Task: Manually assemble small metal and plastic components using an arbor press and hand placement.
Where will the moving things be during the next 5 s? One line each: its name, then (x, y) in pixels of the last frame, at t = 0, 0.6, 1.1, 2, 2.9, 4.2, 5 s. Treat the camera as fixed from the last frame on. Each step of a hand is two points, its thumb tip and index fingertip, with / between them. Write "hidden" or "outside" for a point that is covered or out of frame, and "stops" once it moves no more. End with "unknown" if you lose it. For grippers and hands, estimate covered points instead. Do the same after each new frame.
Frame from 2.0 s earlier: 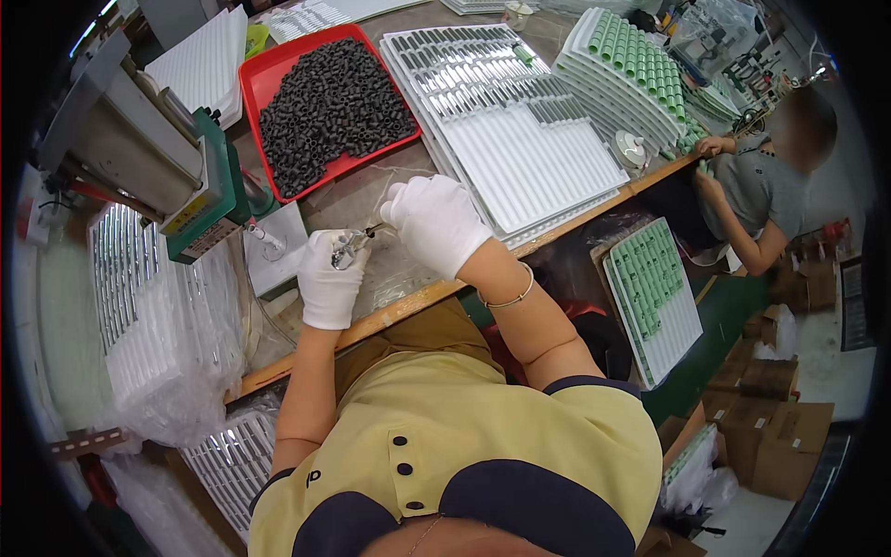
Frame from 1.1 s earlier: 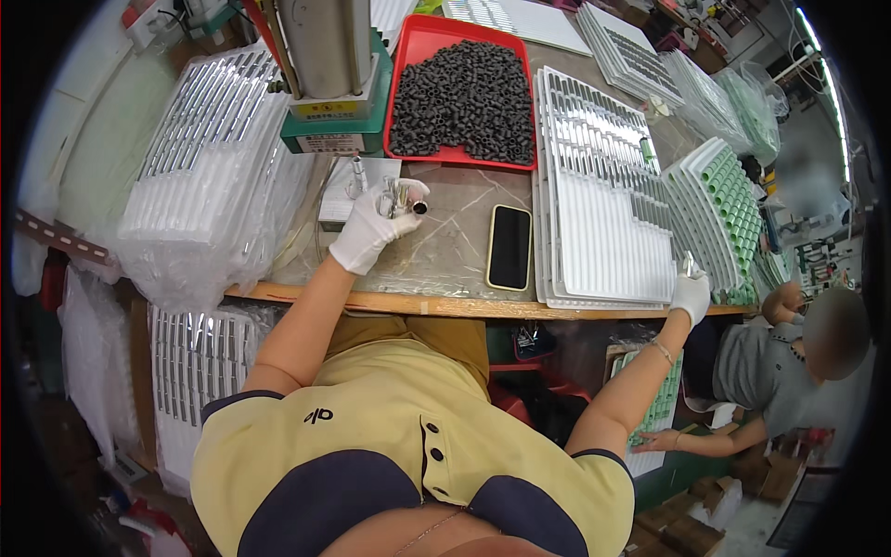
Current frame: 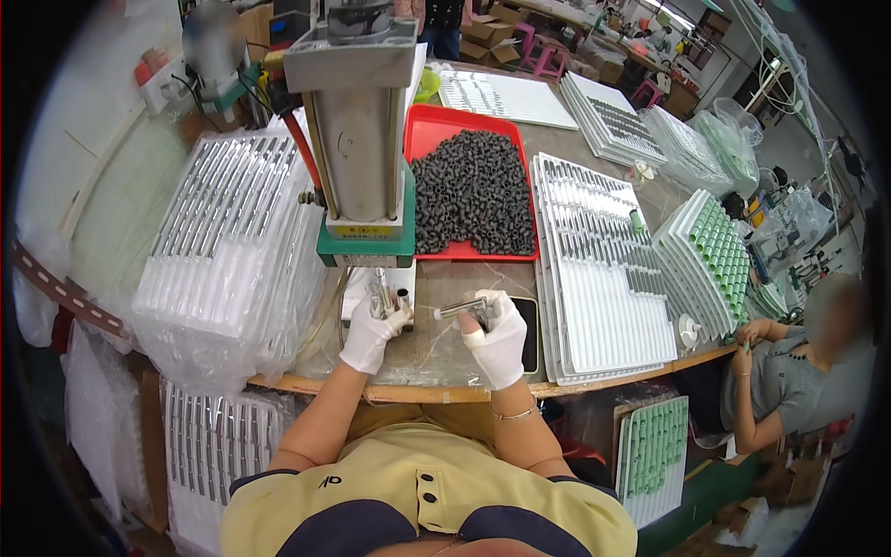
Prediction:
bunch of silver tubes: (384, 297) (388, 294) (389, 317) (327, 322) (366, 325) (349, 318) (444, 293)
metal tweezers: (482, 319) (448, 298) (428, 319) (387, 274) (446, 333) (510, 243) (490, 292)
slim silver insert tube: (461, 308) (425, 291) (417, 312) hidden hidden hidden hidden
left hand: (423, 327)/(415, 312) (413, 306)/(406, 289) (415, 322)/(397, 304) (338, 314)/(336, 316) (374, 327)/(355, 321) (372, 334)/(359, 316) (458, 305)/(450, 294)
right hand: (457, 314)/(468, 299) (427, 298)/(436, 279) (413, 318)/(421, 303) (382, 281)/(384, 268) (430, 342)/(434, 328) (518, 245)/(514, 247) (498, 297)/(500, 292)

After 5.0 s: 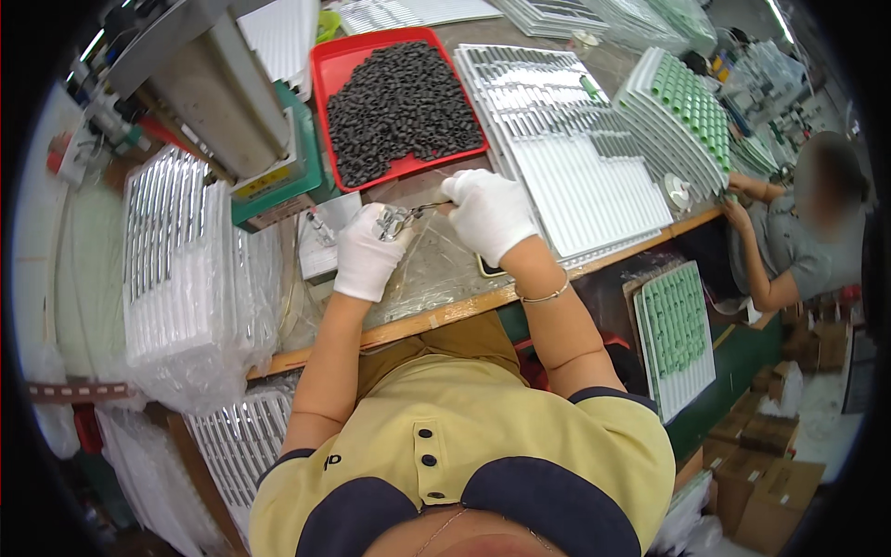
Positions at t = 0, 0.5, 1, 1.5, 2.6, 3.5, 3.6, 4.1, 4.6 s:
bunch of silver tubes: (391, 223) (374, 242) (364, 223) (349, 247) (349, 241) (300, 235) (303, 230) (273, 274) (355, 306)
metal tweezers: (437, 205) (428, 212) (418, 221) (407, 230) (452, 197) (359, 224) (344, 221) (341, 242) (393, 271)
slim silver insert tube: hidden hidden (605, 133) (383, 224) (423, 188) hidden hidden hidden hidden
small black plastic plug: (416, 212) (391, 241) (390, 214) hidden hidden hidden hidden hidden hidden
left hand: (411, 230)/(398, 222) (397, 256)/(387, 246) (395, 228)/(385, 214) (388, 246)/(375, 232) (394, 243)/(378, 230) (334, 241)/(309, 225) (326, 235)/(315, 232) (302, 269)/(299, 265) (384, 308)/(365, 301)
right hand: (447, 207)/(448, 201) (583, 146)/(596, 147) (587, 138)/(593, 141) (392, 233)/(388, 216) (418, 192)/(423, 179) (354, 235)/(359, 223) (339, 230)/(342, 218) (337, 242)/(344, 213) (380, 281)/(378, 272)

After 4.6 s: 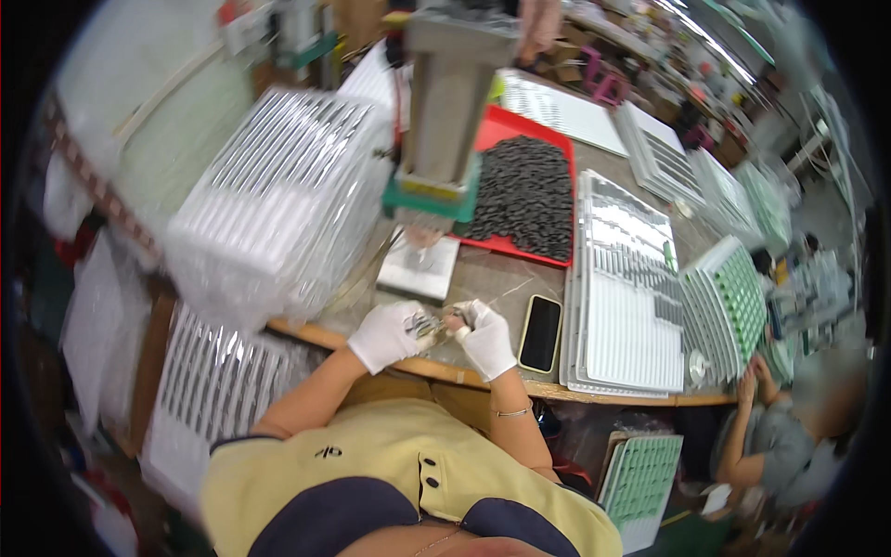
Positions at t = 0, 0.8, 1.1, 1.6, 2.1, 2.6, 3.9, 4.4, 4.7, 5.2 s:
bunch of silver tubes: (422, 326) (176, 453) (190, 452) (171, 436) (171, 425) (171, 425) hidden hidden hidden hidden
bunch of silver tubes: hidden hidden hidden hidden hidden hidden (336, 282) (469, 292) (480, 303) (477, 307)
metal tweezers: (461, 319) hidden hidden hidden hidden hidden (524, 243) (507, 287) (511, 309) hidden
small black plastic plug: hidden hidden hidden hidden hidden hidden hidden (487, 287) (496, 306) hidden
left hand: (435, 342)/(422, 328) (200, 456)/(187, 447) (214, 459)/(199, 443) (187, 427)/(175, 424) (160, 430)/(153, 425) (193, 423)/(172, 418) (339, 285)/(340, 269) (471, 302)/(474, 286) (479, 314)/(483, 301) (478, 324)/(483, 310)
right hand: (447, 320)/(448, 313) (467, 299)/(464, 300) (476, 297)/(474, 301) (477, 300)/(475, 306) (476, 301)/(474, 307) (471, 305)/(470, 305) (537, 246)/(534, 249) (518, 293)/(522, 287) (525, 315)/(527, 315) (643, 304)/(652, 309)

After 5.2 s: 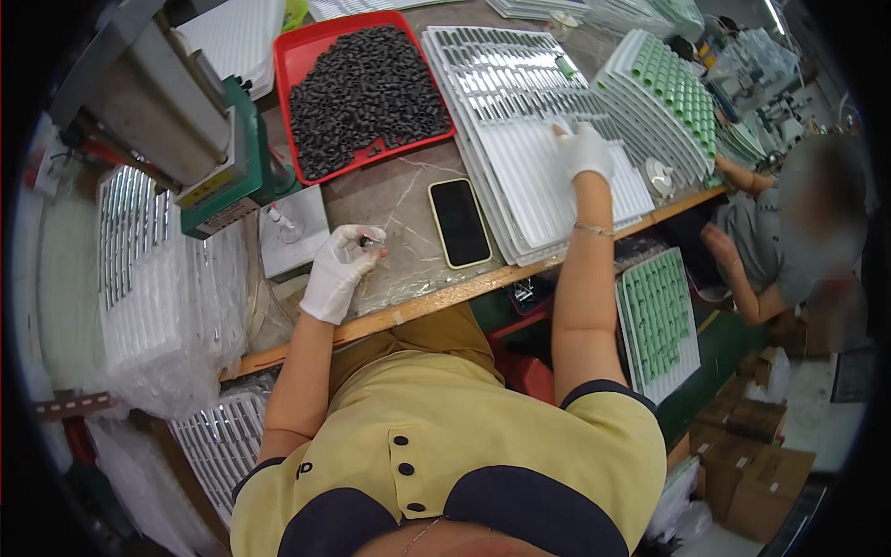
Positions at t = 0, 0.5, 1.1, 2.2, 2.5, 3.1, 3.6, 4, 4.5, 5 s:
bunch of silver tubes: (368, 242) (346, 237) (319, 260) (307, 291) (223, 291) (114, 289) (291, 267) (359, 212) (361, 222) (336, 195)
metal tweezers: hidden hidden (344, 252) (334, 263) (352, 267) (374, 236) (392, 211) (407, 192) hidden hidden
slim silver insert tube: hidden (564, 121) (324, 245) (316, 274) hidden hidden hidden hidden hidden hidden
small black plastic plug: hidden hidden hidden hidden hidden hidden hidden (383, 198) (382, 216) (362, 186)
left hand: (380, 258)/(375, 241) (358, 247)/(351, 228) (341, 267)/(325, 252) (327, 299)/(316, 286) (251, 307)/(241, 291) (123, 285)/(121, 284) (307, 269)/(297, 257) (376, 218)/(367, 206) (375, 224)/(372, 214) (362, 202)/(357, 186)
right hand: (557, 134)/(572, 133) (558, 128)/(562, 130) (334, 261)/(332, 244) (318, 277)/(316, 262) (342, 282)/(343, 259) (448, 130)/(445, 134) (449, 137)/(447, 136) (422, 192)/(419, 186) (575, 133)/(585, 133) (597, 127)/(600, 129)

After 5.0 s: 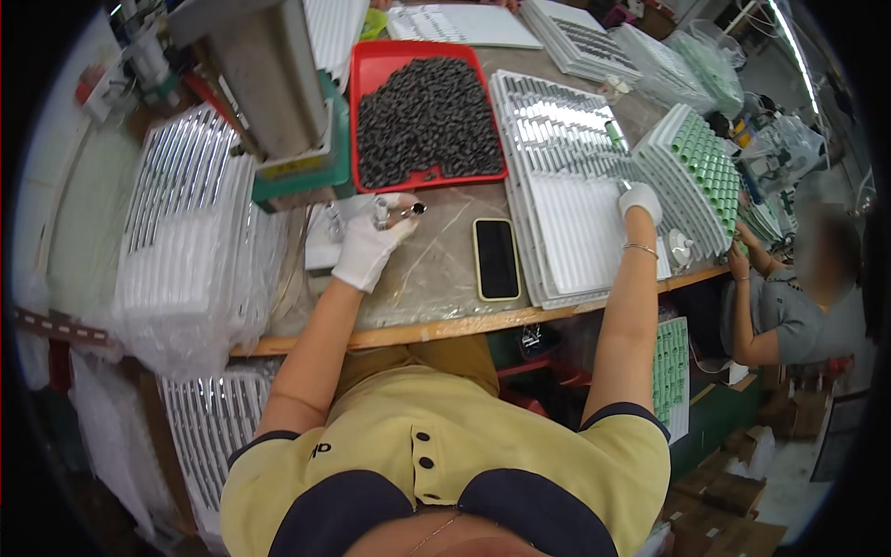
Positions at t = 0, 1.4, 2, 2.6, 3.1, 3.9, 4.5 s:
bunch of silver tubes: (391, 212) (375, 267) (356, 278) (288, 230) (356, 287) (147, 244) (313, 274)
metal tweezers: hidden (499, 229) (404, 272) (351, 225) (391, 275) (483, 193) hidden
slim silver insert tube: (625, 187) (466, 216) (386, 262) hidden hidden hidden hidden
left hand: (415, 224)/(413, 208) (411, 278)/(402, 263) (384, 281)/(376, 267) (295, 230)/(298, 230) (367, 296)/(366, 292) (153, 242)/(141, 240) (326, 286)/(319, 266)
right hand: (629, 195)/(632, 197) (456, 221)/(462, 224) (389, 279)/(390, 256) (345, 234)/(355, 224) (370, 282)/(366, 262) (488, 196)/(490, 193) (493, 176)/(489, 173)

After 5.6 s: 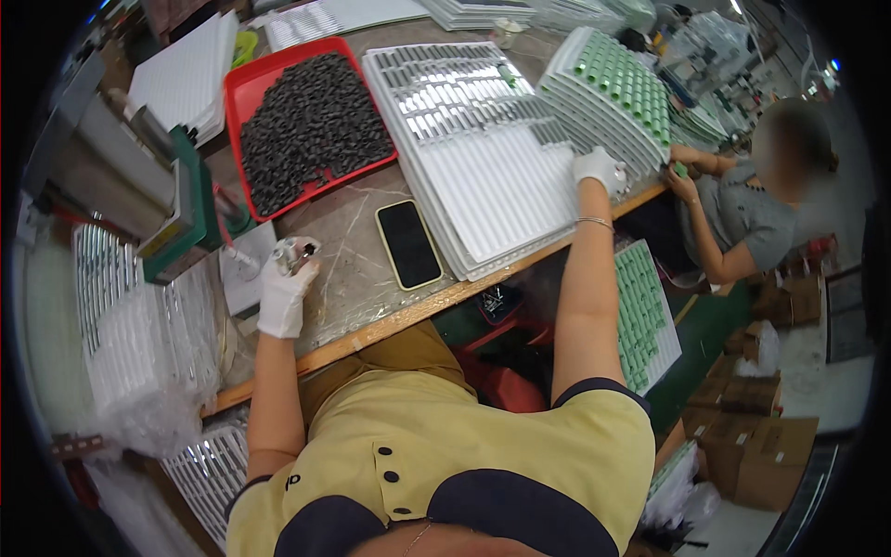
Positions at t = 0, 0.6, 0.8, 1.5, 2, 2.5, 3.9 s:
bunch of silver tubes: (291, 255) (295, 270) (268, 281) (278, 284) (242, 268) (217, 291) (103, 360)
metal tweezers: hidden hidden (346, 248) (319, 266) (295, 258) (261, 251) (364, 163)
slim silver insert tube: hidden (405, 213) (322, 247) (298, 267) hidden hidden hidden
left hand: (316, 261)/(310, 249) (318, 273)/(309, 258) (297, 278)/(286, 267) (308, 287)/(294, 272) (271, 270)/(247, 258) (217, 289)/(227, 290) (119, 358)/(111, 350)
right hand: (579, 158)/(595, 156) (410, 206)/(414, 193) (329, 254)/(331, 235) (307, 274)/(304, 255) (285, 269)/(282, 250) (261, 263)/(265, 242) (375, 165)/(375, 160)

